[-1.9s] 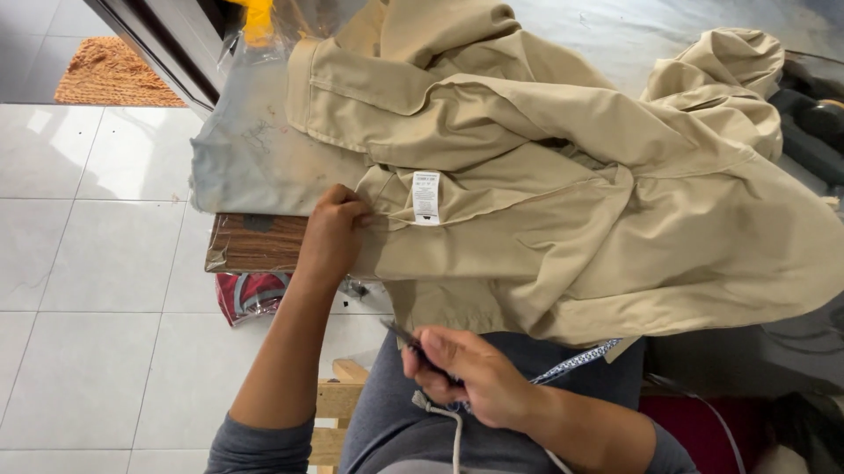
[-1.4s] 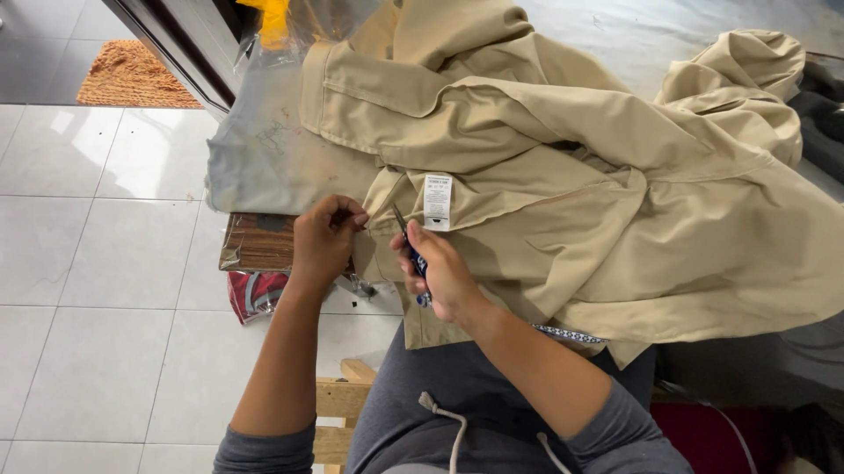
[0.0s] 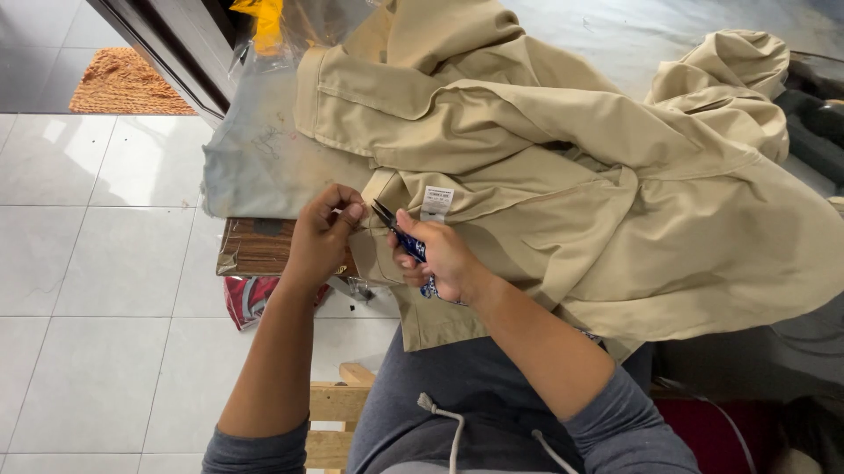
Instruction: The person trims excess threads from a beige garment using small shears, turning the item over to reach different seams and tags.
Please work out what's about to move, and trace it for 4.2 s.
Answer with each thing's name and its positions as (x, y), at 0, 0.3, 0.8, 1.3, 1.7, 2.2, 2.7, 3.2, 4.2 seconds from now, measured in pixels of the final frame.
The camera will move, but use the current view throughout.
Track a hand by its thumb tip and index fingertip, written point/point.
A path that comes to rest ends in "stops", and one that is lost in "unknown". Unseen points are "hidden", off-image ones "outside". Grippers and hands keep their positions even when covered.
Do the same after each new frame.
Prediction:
small blue thread snips with patterned strap: (405, 238) (410, 224) (382, 220) (379, 221) (375, 225) (424, 224) (430, 231) (383, 242) (389, 235)
left hand: (360, 204)/(363, 207) (356, 204)/(358, 208) (350, 197)/(352, 202) (355, 202)/(355, 207) (353, 208)/(351, 209) (257, 267)/(235, 243) (364, 235)/(356, 233) (351, 238)/(353, 239) (347, 237)/(349, 238)
right hand: (400, 207)/(390, 242) (402, 198)/(397, 228) (379, 235)/(404, 237) (374, 230)/(395, 238) (370, 232)/(394, 237) (415, 227)/(423, 238) (420, 233)/(425, 242) (386, 256)/(403, 252) (385, 249)/(403, 245)

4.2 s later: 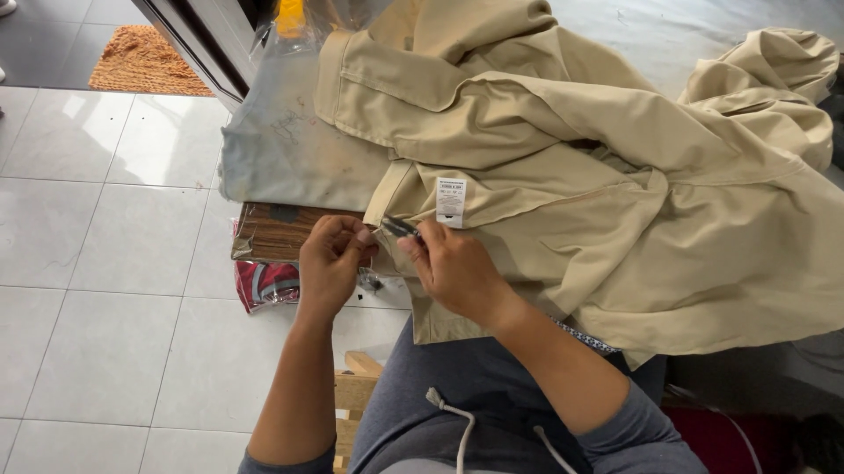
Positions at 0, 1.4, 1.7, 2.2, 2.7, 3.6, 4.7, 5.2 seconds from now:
beige long-sleeved shirt: (575, 182) (578, 180) (579, 181) (575, 180) (573, 188) (556, 200) stops
small blue thread snips with patterned strap: (407, 232) (506, 217) (495, 219) (510, 197) (502, 215) (612, 209) (628, 205) (626, 209)
left hand: (364, 232)/(366, 233) (229, 290)/(201, 289) (393, 246)/(387, 224) (371, 217)/(371, 204) (401, 278)/(400, 271) (485, 246)/(479, 226) (534, 209)/(537, 203) (537, 201)/(531, 205)
right hand: (403, 247)/(421, 243) (495, 223)/(498, 230) (467, 227)/(492, 218) (495, 205)/(511, 200) (492, 221)/(502, 208) (580, 211)/(596, 192) (589, 197)/(600, 192) (590, 200)/(599, 197)

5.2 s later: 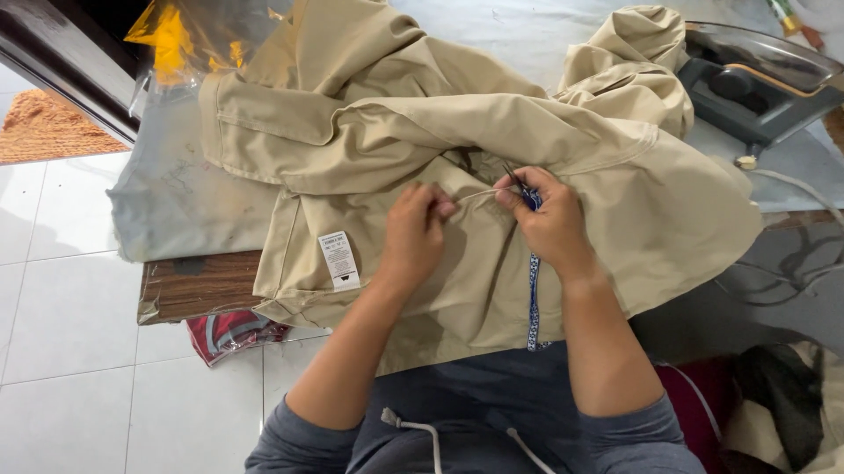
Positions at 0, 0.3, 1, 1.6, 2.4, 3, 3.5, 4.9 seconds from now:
small blue thread snips with patterned strap: (526, 192) (527, 190) (527, 222) (511, 227) (464, 234) (493, 229) (481, 223) (471, 234)
left hand: (448, 199)/(443, 204) (448, 203)/(444, 204) (450, 204)/(448, 207) (448, 217)/(449, 212) (437, 215)/(437, 221) (368, 257)/(368, 258) (342, 260)/(318, 237) (191, 313)/(187, 303)
right hand: (493, 190)/(501, 186) (494, 188)/(501, 184) (500, 206)/(513, 194) (484, 217)/(489, 214) (465, 224)/(456, 246) (499, 214)/(480, 232) (486, 205)/(461, 219) (466, 219)/(458, 244)

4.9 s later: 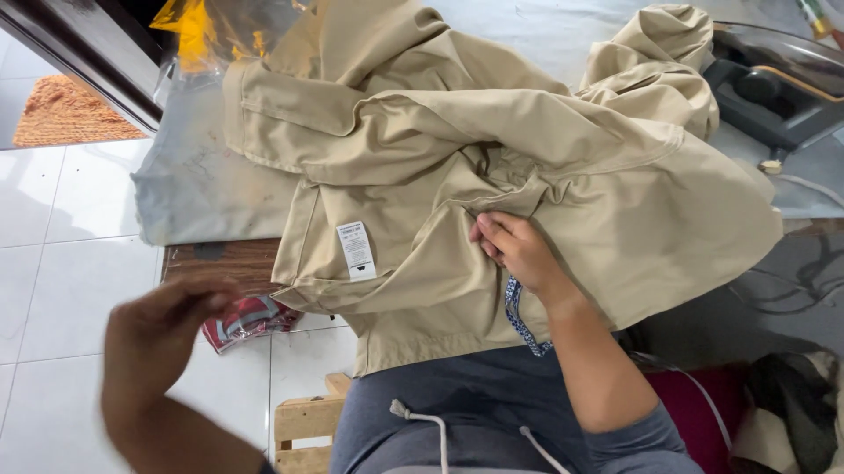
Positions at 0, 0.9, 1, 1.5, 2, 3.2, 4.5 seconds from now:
small blue thread snips with patterned strap: (485, 232) (547, 225) (552, 243) (551, 289) (577, 251) (567, 282) (516, 272)
left hand: (204, 301)/(201, 292) (484, 232)/(493, 224) (474, 258)/(484, 253) (423, 306)/(434, 307) (523, 267)/(532, 257) (502, 241)/(514, 241) (496, 234)/(496, 244)
right hand: (481, 216)/(472, 242) (519, 210)/(523, 212) (531, 218)/(529, 225) (530, 270)/(532, 268) (531, 246)/(545, 220) (523, 271)/(533, 266) (525, 258)/(496, 277)

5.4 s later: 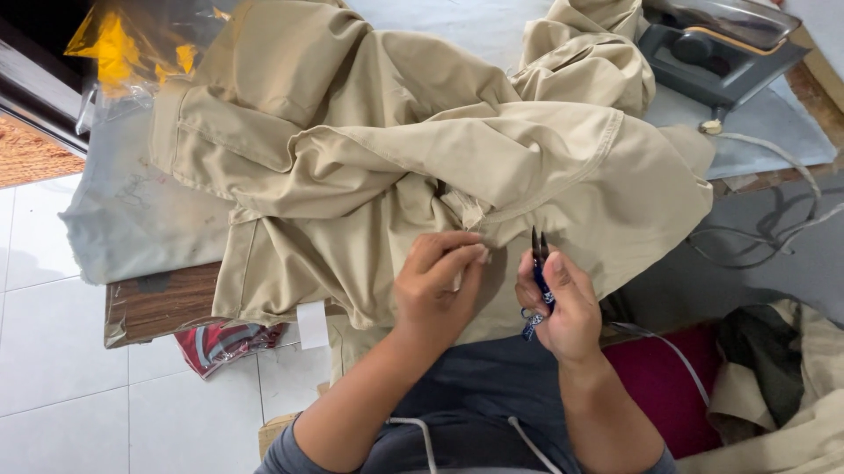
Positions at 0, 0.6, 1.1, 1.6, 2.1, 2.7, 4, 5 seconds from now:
small blue thread snips with patterned strap: (541, 263) (511, 240) (518, 258) (531, 237) (516, 262) (501, 244) (548, 221) (550, 180)
left hand: (478, 247)/(480, 251) (473, 224)/(466, 223) (476, 230)/(467, 224) (488, 245)/(482, 244) (484, 230)/(473, 230) (478, 243)/(464, 239) (97, 364)/(25, 356) (233, 40)/(237, 5)
right hand: (556, 252)/(516, 271) (516, 232)/(498, 258) (474, 248)/(494, 235) (505, 236)/(501, 246) (495, 247)/(498, 244) (495, 254)/(509, 237) (491, 223)/(527, 206) (519, 190)/(520, 168)

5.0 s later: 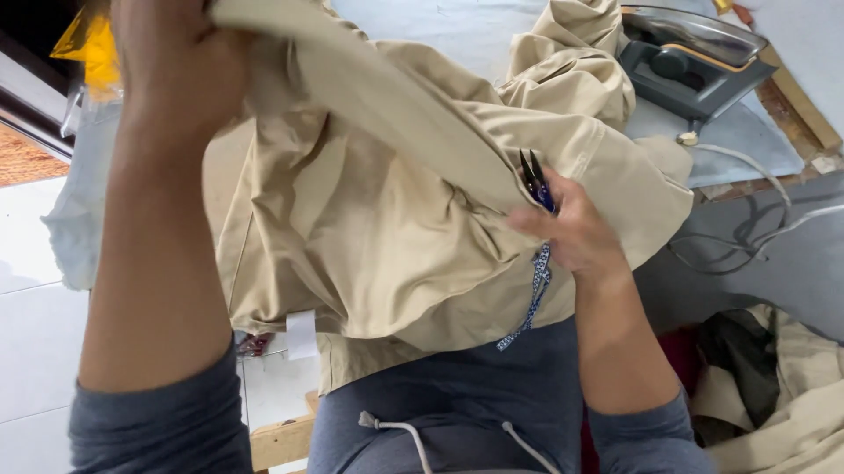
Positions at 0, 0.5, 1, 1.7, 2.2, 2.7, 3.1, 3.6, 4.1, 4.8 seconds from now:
beige long-sleeved shirt: (422, 182) (441, 185) (437, 185) (427, 194) (427, 194) (442, 183) (367, 193) (393, 194) (401, 203) (400, 211)
small blue thread snips with patterned strap: (539, 188) (575, 227) (598, 240) (487, 366) (553, 206) (600, 96) (671, 163) (625, 207) (647, 229) (659, 225)
left hand: (227, 49)/(233, 14) (520, 260)/(507, 237) (460, 270)/(469, 273) (430, 396)/(445, 389) (129, 437)/(66, 400) (228, 259)/(229, 257) (37, 245)/(35, 257) (312, 277)/(297, 262) (377, 307)/(383, 304) (339, 326)/(337, 340)
right hand: (510, 198)/(511, 176) (538, 225)/(539, 225) (563, 232)/(564, 234) (443, 381)/(456, 374) (504, 202)/(524, 189) (568, 95)/(566, 95) (634, 165)/(641, 185) (604, 212)/(614, 218) (641, 219)/(624, 234) (630, 220)/(632, 217)

